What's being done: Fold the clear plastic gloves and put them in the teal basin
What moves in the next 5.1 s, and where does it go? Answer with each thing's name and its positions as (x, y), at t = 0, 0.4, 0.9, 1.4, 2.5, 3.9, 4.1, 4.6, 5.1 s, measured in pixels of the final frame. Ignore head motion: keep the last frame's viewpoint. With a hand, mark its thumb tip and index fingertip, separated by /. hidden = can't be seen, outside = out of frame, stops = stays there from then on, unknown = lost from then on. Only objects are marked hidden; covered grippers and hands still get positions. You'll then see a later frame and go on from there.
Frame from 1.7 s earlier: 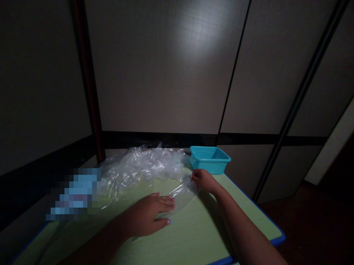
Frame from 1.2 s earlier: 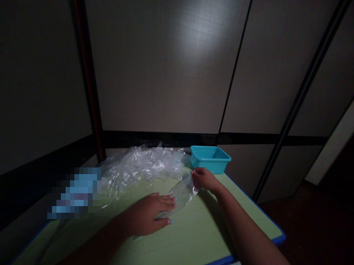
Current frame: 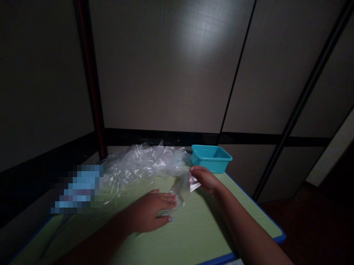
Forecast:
clear plastic glove: (179, 195) (179, 195) (179, 195) (179, 196) (172, 191) (172, 191) stops
right hand: (189, 170)/(191, 175) (192, 165)/(187, 177) (195, 162)/(185, 178) (188, 170)/(189, 178) (186, 178)/(176, 172) (177, 179)/(172, 175) (179, 178)/(172, 174) (178, 177)/(172, 177) (172, 187)/(167, 175)

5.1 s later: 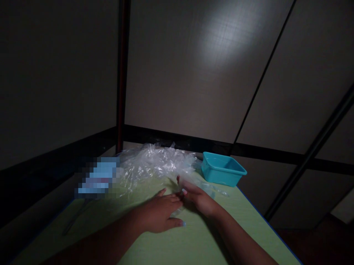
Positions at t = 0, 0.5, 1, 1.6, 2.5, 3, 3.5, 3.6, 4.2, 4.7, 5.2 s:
clear plastic glove: (182, 199) (180, 200) (185, 197) (185, 198) (184, 197) (182, 198) (175, 197) (173, 198) (176, 196) stops
left hand: (183, 227)/(189, 204) (183, 228)/(189, 205) (183, 228)/(189, 202) (183, 228)/(190, 202) (184, 223)/(190, 202) (186, 223)/(188, 204) (186, 223)/(192, 201) (186, 223)/(193, 201) (184, 220)/(193, 197) (184, 222)/(191, 198) (183, 220)/(188, 199)
right hand: (184, 192)/(178, 179) (184, 193)/(181, 177) (190, 183)/(185, 177) (189, 185)/(182, 179) (190, 183)/(183, 176) unknown

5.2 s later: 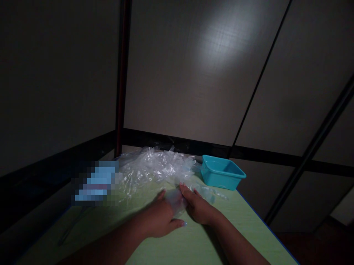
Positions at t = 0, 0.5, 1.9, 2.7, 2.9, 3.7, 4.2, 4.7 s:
clear plastic glove: (175, 201) (174, 204) (171, 203) (170, 203) (169, 202) (168, 201) (167, 201) (174, 203)
left hand: (183, 226)/(188, 204) (172, 181)/(171, 184) (166, 195)/(167, 189) (162, 195)/(165, 192) (162, 194)/(164, 192) (161, 193)/(164, 188) (160, 191)/(163, 187) (172, 200)/(177, 189)
right hand: (187, 205)/(181, 185) (191, 206)/(181, 185) (191, 206)/(177, 184) (189, 206)/(174, 188) (187, 205)/(173, 189) (184, 204)/(171, 191) (182, 205)/(169, 194) (179, 205)/(170, 197)

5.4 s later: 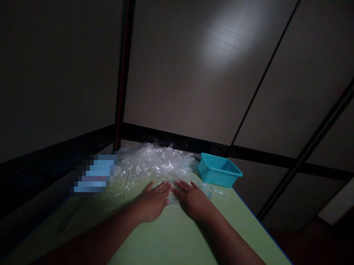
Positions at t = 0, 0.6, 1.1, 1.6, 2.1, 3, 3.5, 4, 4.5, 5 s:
clear plastic glove: (172, 197) (173, 197) (173, 198) (173, 199) (172, 203) (174, 205) (175, 206) (175, 207) (173, 206) (174, 203)
left hand: (168, 201)/(173, 187) (170, 202)/(174, 187) (170, 204)/(174, 188) (170, 200)/(173, 185) (169, 199)/(173, 184) (169, 217)/(177, 194) (169, 225)/(176, 196) (169, 226)/(175, 195) (166, 225)/(173, 193) (170, 217)/(176, 190)
right hand: (183, 201)/(172, 188) (182, 197)/(176, 183) (183, 200)/(175, 185) (183, 201)/(176, 186) (184, 205)/(174, 188) (184, 215)/(178, 190) unknown

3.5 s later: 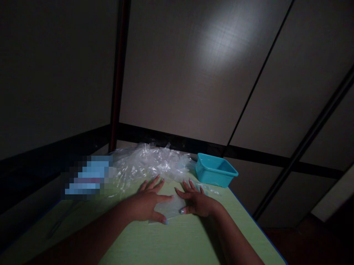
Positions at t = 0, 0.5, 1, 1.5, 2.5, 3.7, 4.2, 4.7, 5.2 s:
left hand: (165, 226)/(172, 197) (164, 227)/(171, 196) (161, 226)/(170, 194) (166, 218)/(172, 191) (168, 208)/(172, 192) (162, 216)/(169, 195) (162, 219)/(168, 194) (161, 224)/(169, 194) (159, 227)/(169, 194)

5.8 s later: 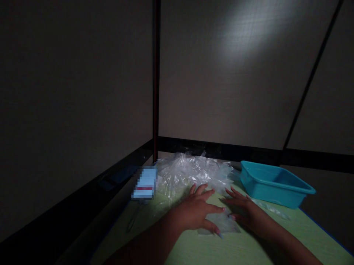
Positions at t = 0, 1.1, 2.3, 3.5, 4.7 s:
clear plastic glove: (222, 222) (221, 225) (219, 223) (221, 225) (223, 215)
left hand: (221, 237)/(225, 211) (220, 242)/(223, 215) (217, 244)/(218, 210) (216, 244)/(218, 210) (221, 226)/(227, 206)
right hand: (233, 216)/(224, 201) (239, 202)/(238, 205) (246, 240)/(230, 211) (240, 200)/(230, 204) (247, 198)/(234, 198)

